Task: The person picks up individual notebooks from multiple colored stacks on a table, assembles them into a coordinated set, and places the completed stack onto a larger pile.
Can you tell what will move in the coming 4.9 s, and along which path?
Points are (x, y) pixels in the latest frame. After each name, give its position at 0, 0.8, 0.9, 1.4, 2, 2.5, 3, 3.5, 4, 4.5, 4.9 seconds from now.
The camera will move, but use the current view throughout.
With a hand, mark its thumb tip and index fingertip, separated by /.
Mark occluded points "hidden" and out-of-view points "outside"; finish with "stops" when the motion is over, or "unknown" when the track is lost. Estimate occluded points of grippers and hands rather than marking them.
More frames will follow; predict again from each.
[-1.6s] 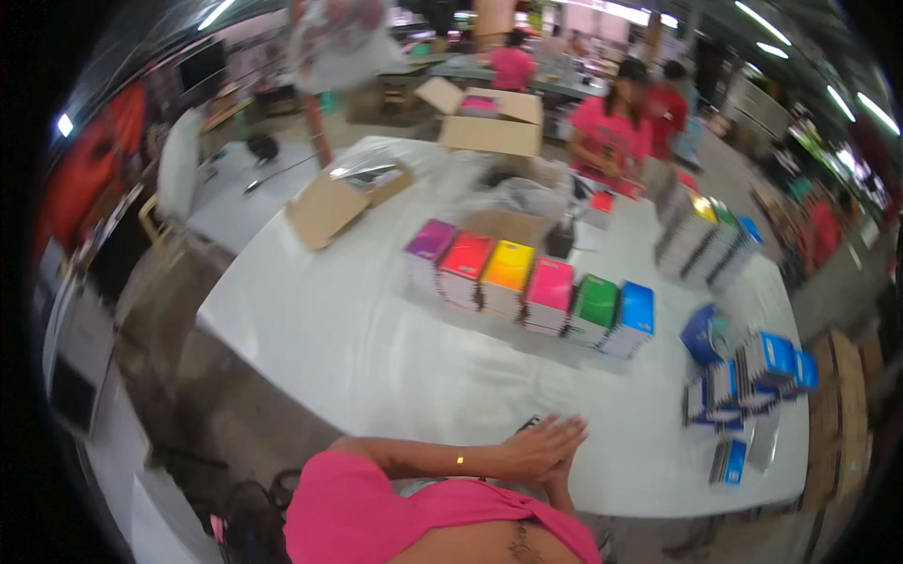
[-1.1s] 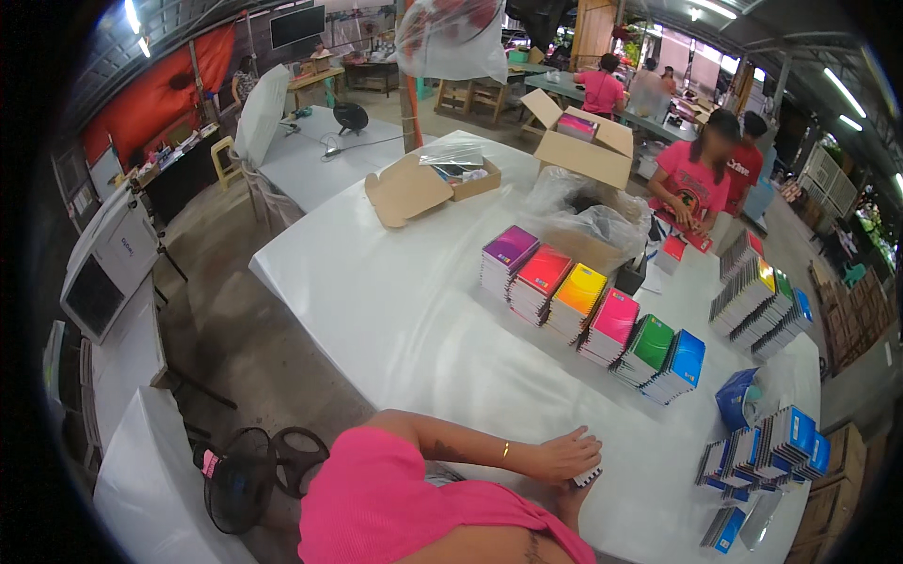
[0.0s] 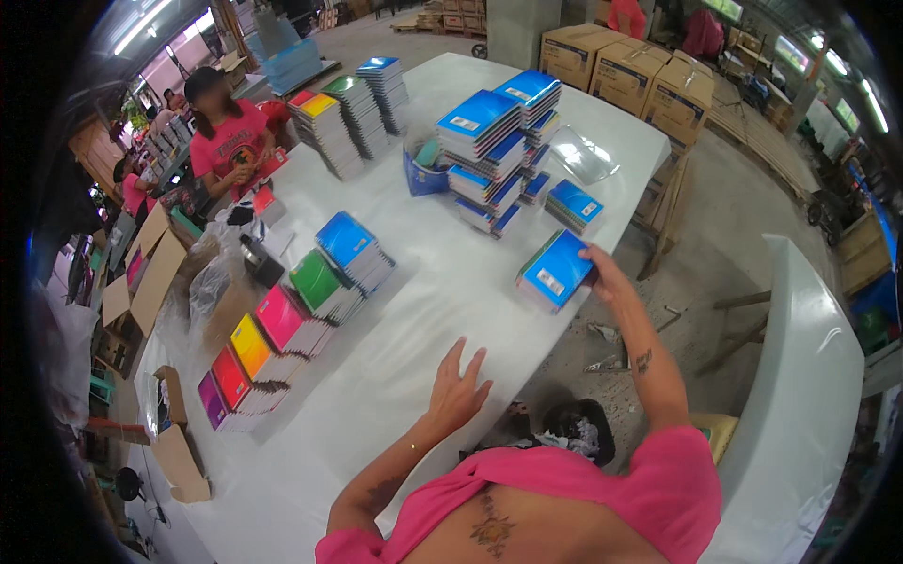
notebook set with blue cover: (555, 269) (579, 188) (580, 188) (585, 189) (570, 190) stops
green spiral notebook: (315, 278) (315, 278) (315, 278) (315, 278) (315, 278) (315, 278) (311, 277) (293, 357) (378, 434) (324, 477) (324, 477)
blue spiral notebook: (344, 238) (344, 238) (344, 238) (344, 238) (344, 238) (344, 238) (341, 237) (336, 241) (400, 417) (400, 417) hidden
pink spiral notebook: (279, 316) (279, 316) (279, 316) (279, 316) (279, 316) (279, 316) (279, 316) (279, 316) (279, 316) (275, 353) (368, 419)
yellow spiral notebook: (250, 345) (250, 345) (250, 345) (250, 345) (250, 345) (250, 345) (250, 345) (250, 345) (250, 345) (230, 364) (365, 466)
left hand: (491, 386)/(484, 353) (480, 388)/(470, 363) (480, 388)/(470, 363) (482, 384)/(473, 360) (484, 387)/(474, 361) (480, 375)/(470, 353) (335, 301)/(319, 281) (292, 310)/(292, 312) (392, 389)/(377, 387) (262, 374)/(250, 357) (379, 406)/(370, 418)
right hand: (581, 248)/(572, 243) (593, 182)/(588, 187) (593, 181)/(587, 186) (595, 178)/(589, 184) (602, 197)/(591, 204) (597, 223)/(590, 225) (367, 269)/(348, 253) (361, 255)/(353, 244) (405, 367)/(389, 368) (334, 371)/(312, 368) (406, 417)/(397, 411)

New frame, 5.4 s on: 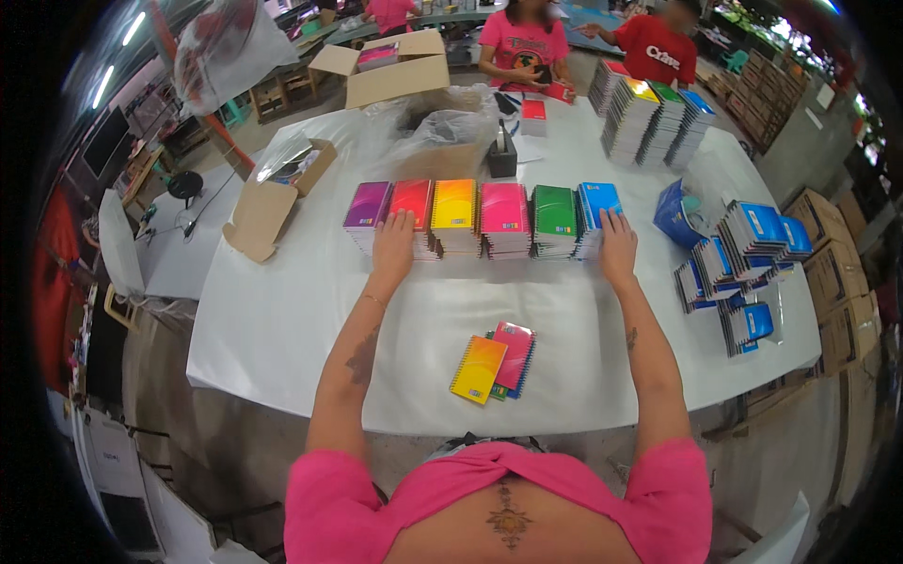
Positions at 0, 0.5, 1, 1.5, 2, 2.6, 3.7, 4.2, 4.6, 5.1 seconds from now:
blue spiral notebook: (601, 204) (508, 360) (514, 366) hidden hidden hidden hidden hidden hidden hidden
red spiral notebook: (409, 203) (478, 328) (484, 356) hidden hidden hidden hidden hidden hidden hidden
pink spiral notebook: (504, 207) (504, 207) (505, 203) (504, 375) (514, 369) hidden hidden hidden hidden hidden
yellow spiral notebook: (454, 204) (454, 204) (455, 201) (480, 340) (470, 363) (470, 363) hidden hidden hidden hidden
red spiral notebook: hidden (411, 209) (411, 209) (411, 209) (405, 211) (498, 367) hidden hidden hidden hidden
left hand: (409, 232)/(409, 211) (460, 360)/(474, 345) (464, 231)/(464, 210) (465, 370)/(474, 356) (414, 243)/(418, 220) (362, 236)/(365, 214) (488, 373)/(481, 321) (485, 376)/(488, 330) (503, 392)/(511, 332) (481, 371)/(485, 328)
right hand: (605, 241)/(603, 213) (502, 380)/(506, 365) (497, 247)/(500, 217) (532, 358)/(519, 348) (538, 331)/(541, 313) (506, 355)/(535, 338) (484, 372)/(519, 329) (481, 374)/(517, 341) stops

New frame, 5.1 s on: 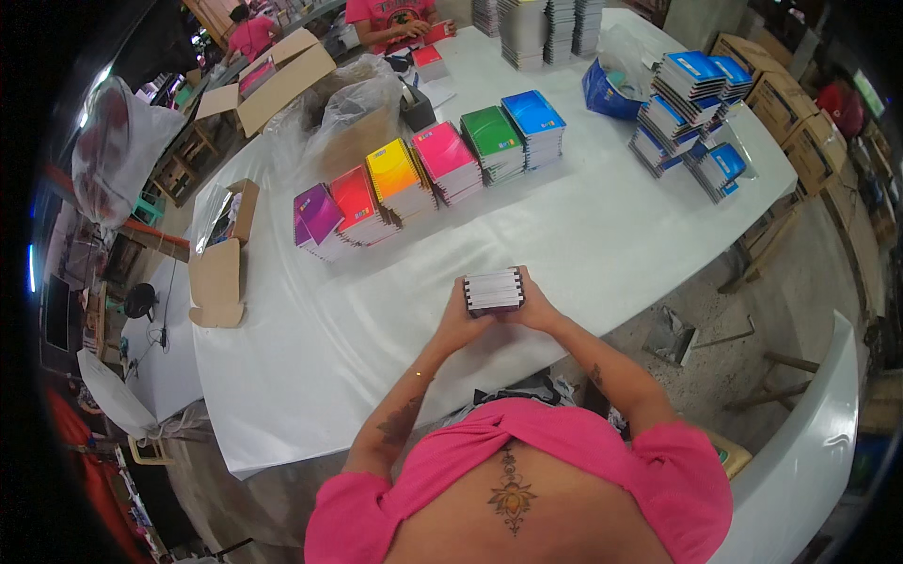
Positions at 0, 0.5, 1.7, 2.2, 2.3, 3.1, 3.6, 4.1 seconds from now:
assorted notebook set: (494, 290) (512, 288) (731, 153) stops
green spiral notebook: (490, 131) (490, 131) (490, 131) (490, 131) (494, 126) (498, 290) (492, 294) hidden
blue spiral notebook: (532, 113) (532, 113) (532, 113) (532, 113) (532, 113) (526, 295) (521, 296) (530, 280)
pink spiral notebook: (442, 149) (442, 149) (442, 149) (442, 149) (442, 149) (442, 149) (436, 155) (518, 285)
yellow spiral notebook: (392, 169) (392, 169) (392, 169) (392, 169) (392, 169) (392, 169) (387, 169) (500, 313)
left hand: (492, 315)/(476, 272) (512, 315)/(498, 276) (625, 245)/(629, 220) (556, 167)/(549, 135) (515, 158)/(506, 129) (492, 333)/(497, 314) (396, 193)/(395, 174) (506, 266)/(487, 269)
right hand: (494, 318)/(505, 273) (507, 315)/(517, 273) (746, 162)/(742, 173) (699, 176)/(704, 169) (606, 166)/(608, 144) (537, 269)/(524, 265) (470, 186)/(447, 174) (536, 282)/(534, 268)

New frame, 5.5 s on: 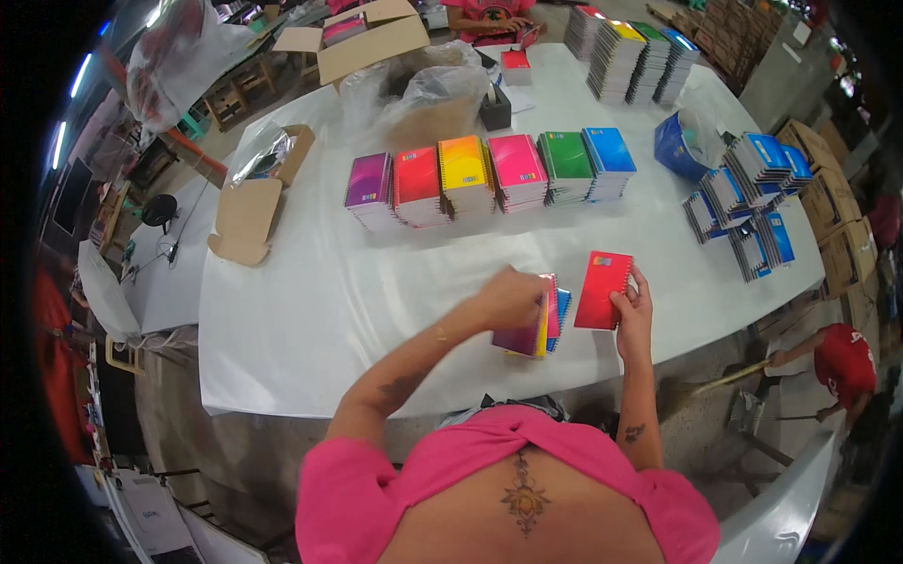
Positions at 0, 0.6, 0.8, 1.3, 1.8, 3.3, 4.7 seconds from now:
assorted notebook set: hidden hidden hidden hidden hidden (523, 316) (563, 344)
red spiral notebook: (604, 290) (531, 314) (533, 315) hidden hidden hidden hidden
pink spiral notebook: (516, 159) (516, 159) (524, 158) (538, 328) hidden hidden hidden
red spiral notebook: (416, 175) (416, 175) (422, 174) (499, 308) (534, 326) hidden hidden
left hand: (530, 303)/(538, 291) (519, 320)/(503, 291) (467, 232)/(452, 202) (509, 261)/(492, 258) (371, 203)/(372, 183) (525, 343)/(505, 297) (557, 374)/(560, 326)
right hand: (618, 293)/(632, 267) (532, 226)/(534, 197) (512, 197)/(508, 173) (561, 305)/(551, 301) (461, 194)/(458, 172) (516, 342)/(544, 287) (586, 326)/(560, 306)

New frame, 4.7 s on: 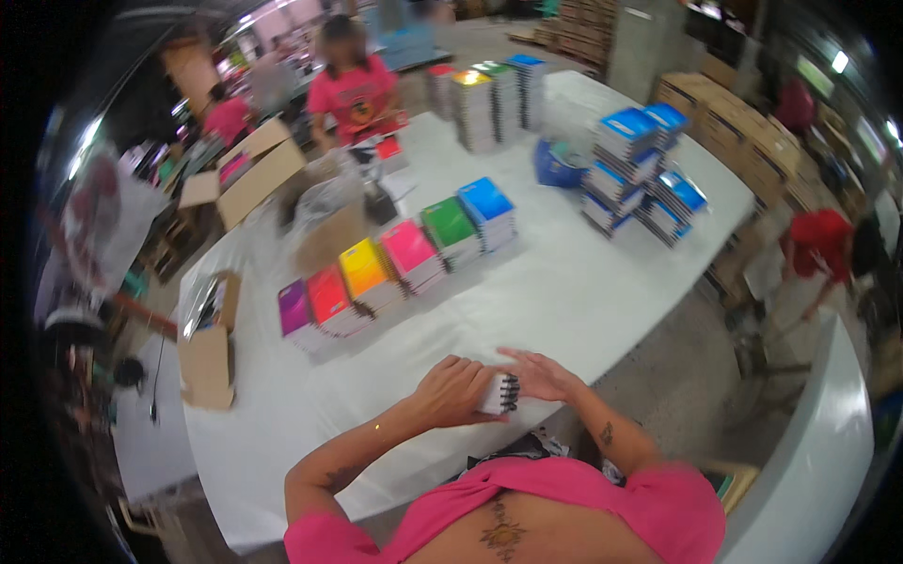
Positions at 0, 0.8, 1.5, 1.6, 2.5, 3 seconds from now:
assorted notebook set: (497, 392) (694, 229) (680, 187) (679, 187) (690, 183) (690, 183)
green spiral notebook: (447, 221) (447, 221) (447, 221) (447, 221) (447, 220) (489, 350)
blue spiral notebook: (484, 199) (484, 199) (484, 199) (484, 199) (485, 198) (506, 335)
left hand: (503, 420)/(487, 379) (553, 346)/(542, 323) (509, 370)/(500, 361) (510, 370)/(500, 361) (467, 232)/(453, 210) (470, 308)/(462, 330)
right hand: (520, 367)/(494, 358) (719, 208)/(700, 200) (649, 149)/(648, 149) (650, 150)/(649, 150) (514, 217)/(505, 198) (528, 363)/(516, 356)

